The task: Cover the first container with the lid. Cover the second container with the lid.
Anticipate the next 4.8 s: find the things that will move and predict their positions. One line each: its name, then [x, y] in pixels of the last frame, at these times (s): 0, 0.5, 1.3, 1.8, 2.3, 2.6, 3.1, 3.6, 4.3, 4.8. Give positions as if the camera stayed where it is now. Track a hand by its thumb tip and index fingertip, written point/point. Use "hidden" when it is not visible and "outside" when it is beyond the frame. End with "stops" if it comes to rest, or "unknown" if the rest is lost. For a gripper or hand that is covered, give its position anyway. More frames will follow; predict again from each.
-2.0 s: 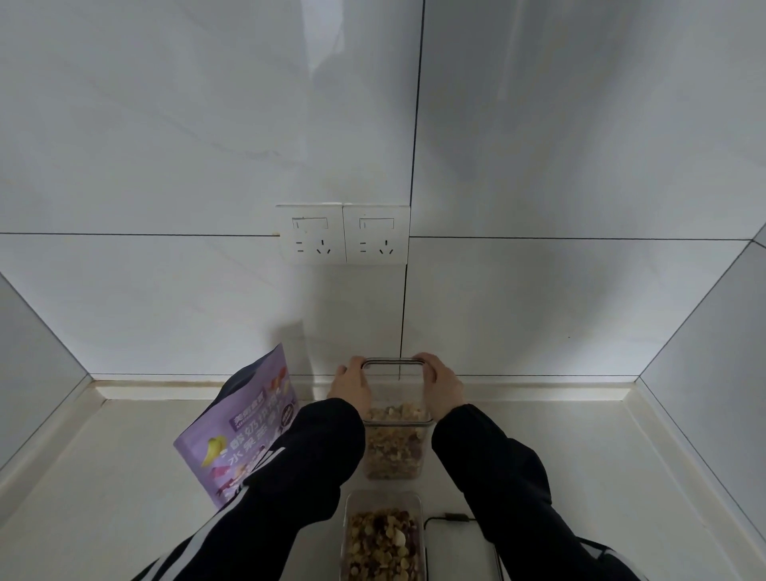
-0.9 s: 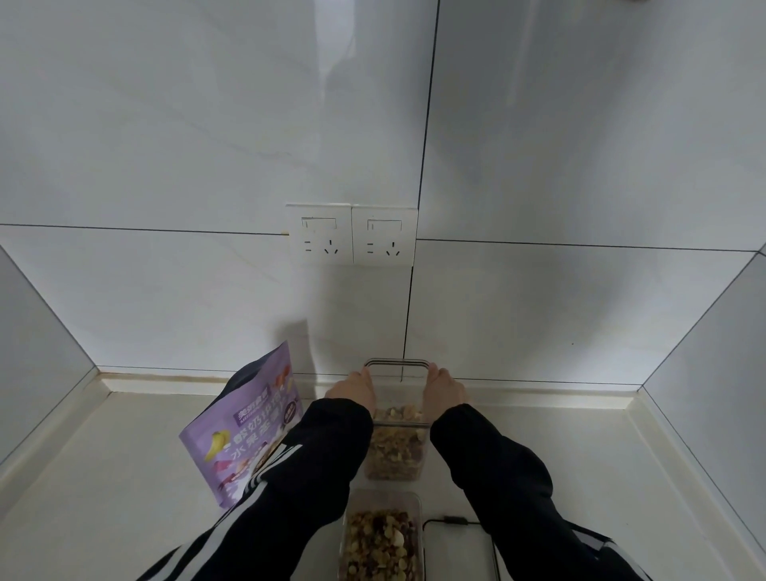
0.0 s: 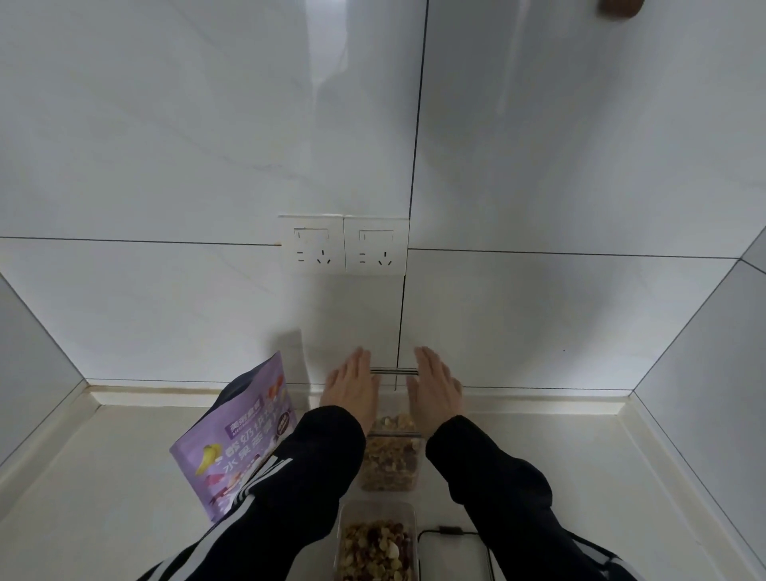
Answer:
clear lid with dark rim and clips: [454, 561] [454, 561] [458, 572] [423, 498] [377, 549] [373, 568] [372, 565] [372, 563] stops
left hand: [375, 369]/[364, 347] [392, 388]/[386, 357] [332, 455]/[330, 439] [378, 517]/[406, 573] [348, 513]/[356, 511] [347, 522]/[342, 502] [342, 521]/[342, 508] [345, 519]/[349, 506] [342, 499]/[344, 511] [348, 496]/[347, 506]
right hand: [410, 371]/[417, 346] [402, 386]/[405, 356] [457, 507]/[456, 499] [457, 451]/[458, 433] [442, 534]/[416, 506] [426, 533]/[424, 531] [414, 530]/[418, 514] [412, 515]/[410, 496] [408, 494]/[412, 513] [407, 493]/[402, 506]

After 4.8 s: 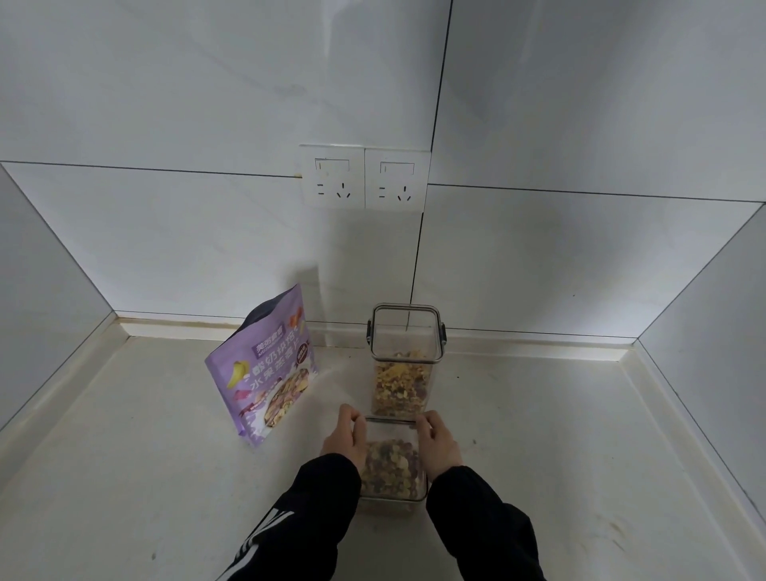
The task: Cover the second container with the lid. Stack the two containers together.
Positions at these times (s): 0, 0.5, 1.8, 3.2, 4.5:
short clear cereal container: [391, 470] [391, 470] [391, 470] [409, 469] [519, 357]
clear lid with dark rim and clips: [406, 333] [406, 333] [406, 333] [406, 333] [407, 279]
clear lid with dark rim and clips: [391, 459] [391, 459] [388, 463] [411, 440] [525, 316]
left hand: [363, 415]/[363, 423] [362, 415]/[360, 420] [354, 429]/[343, 445] [375, 406]/[380, 416] [406, 281]/[397, 279]
right hand: [417, 415]/[412, 426] [405, 415]/[410, 427] [424, 445]/[429, 464] [427, 435]/[410, 427] [548, 353]/[511, 338]

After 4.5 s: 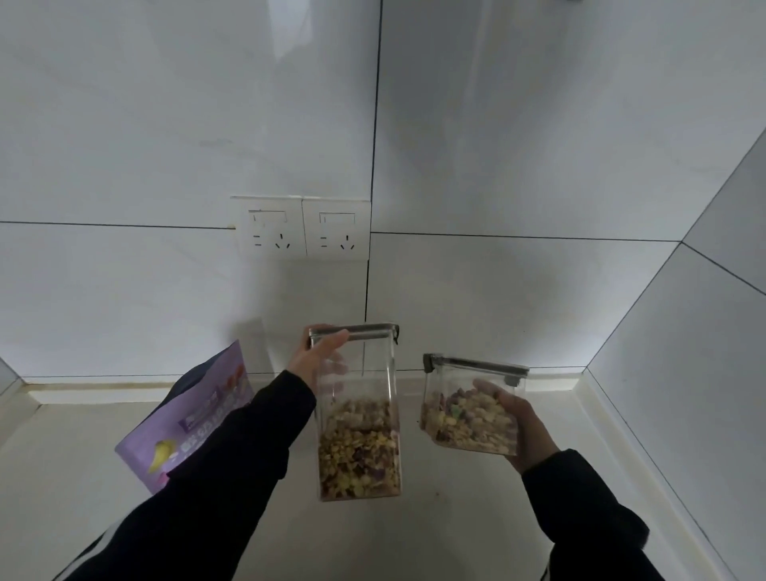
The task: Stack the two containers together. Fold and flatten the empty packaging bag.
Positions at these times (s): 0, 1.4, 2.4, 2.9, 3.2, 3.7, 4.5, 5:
tall clear cereal container: [358, 418] [357, 434] [358, 445] [358, 447] [361, 439] stops
short clear cereal container: [472, 411] [415, 362] [361, 381] stops
clear lid with dark rim and clips: [354, 332] [357, 397] [358, 405] stops
clear lid with dark rim and clips: [475, 367] [426, 324] [361, 352] stops
purple cereal bag: [191, 416] [191, 416] [191, 416] [191, 416] [191, 416] [169, 447] [172, 457] [199, 432]
left hand: [353, 336]/[344, 332] [361, 438]/[336, 353] [355, 435]/[330, 371] [358, 443]/[329, 368] [317, 413]/[306, 344] [163, 383]/[159, 389] [132, 366]/[80, 307] [157, 469]/[162, 482]
right hand: [498, 411]/[465, 386] [417, 383]/[423, 339] [371, 413]/[376, 338] [375, 408]/[383, 347] [360, 437]/[403, 342] [299, 493]/[303, 452] [234, 452]/[260, 444] [256, 437]/[278, 443]

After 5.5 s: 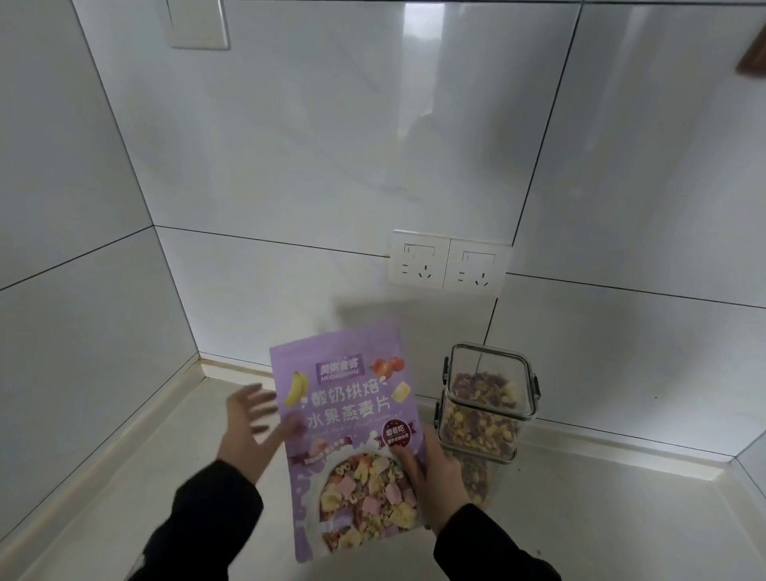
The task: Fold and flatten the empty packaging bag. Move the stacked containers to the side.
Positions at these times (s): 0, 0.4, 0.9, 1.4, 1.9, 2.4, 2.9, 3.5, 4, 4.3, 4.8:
purple cereal bag: [348, 440] [326, 478] [323, 459] [315, 442] [316, 438] [325, 435] [326, 440] [329, 441] [328, 434] stops
left hand: [308, 414]/[267, 392] [314, 393]/[303, 405] [277, 399]/[273, 410] [257, 393]/[256, 408] [253, 415]/[261, 419] [265, 433]/[272, 410] [287, 439]/[294, 414] [287, 449]/[289, 413] [284, 428]/[292, 396] [408, 422]/[395, 342] [481, 418]/[471, 346]
right hand: [393, 443]/[403, 439] [377, 489]/[390, 470] [386, 456]/[398, 462] [380, 464]/[375, 464] [385, 466]/[383, 449] [377, 450]/[387, 423] [358, 477]/[364, 459] [366, 477]/[368, 484] [364, 434]/[367, 425] [449, 394]/[426, 385] [488, 421]/[523, 349]

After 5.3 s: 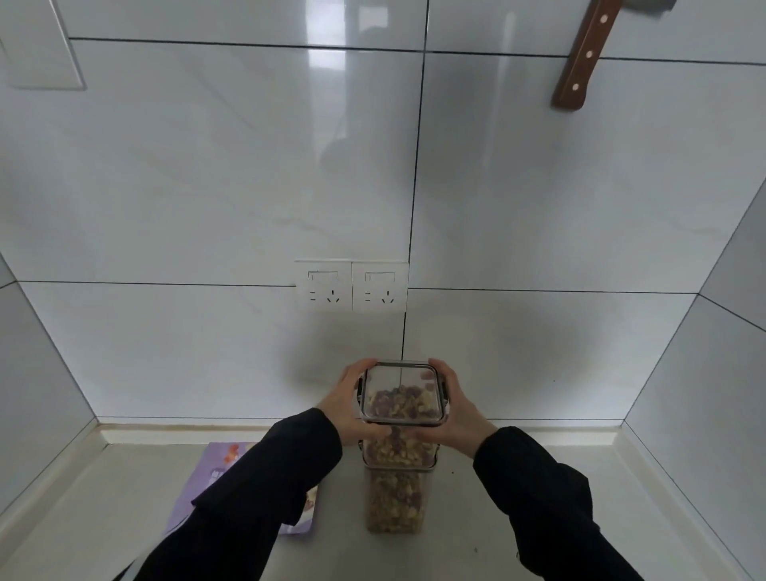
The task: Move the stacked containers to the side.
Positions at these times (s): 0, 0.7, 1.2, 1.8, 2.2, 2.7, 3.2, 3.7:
left hand: [392, 428]/[381, 359] [397, 431]/[388, 362] [395, 430]/[386, 363] [396, 430]/[385, 363] [395, 431]/[387, 363] [396, 433]/[383, 365] [390, 469]/[372, 393] [389, 469]/[374, 409]

